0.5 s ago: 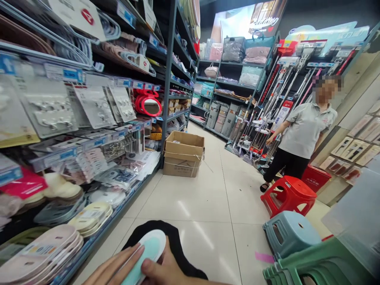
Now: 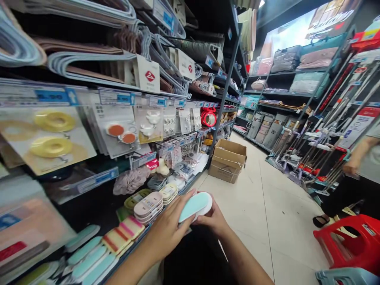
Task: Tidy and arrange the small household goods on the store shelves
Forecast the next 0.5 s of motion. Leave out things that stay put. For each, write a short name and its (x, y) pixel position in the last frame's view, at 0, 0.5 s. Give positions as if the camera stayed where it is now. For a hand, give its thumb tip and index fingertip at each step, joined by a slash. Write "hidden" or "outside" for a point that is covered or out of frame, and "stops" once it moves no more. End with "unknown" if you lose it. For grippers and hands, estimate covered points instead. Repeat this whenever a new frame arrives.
mint and white oval scrub brush: (195, 207) (164, 200)
left hand: (190, 213)/(197, 191) (165, 209)/(170, 197)
right hand: (195, 223)/(200, 195) (176, 207)/(190, 181)

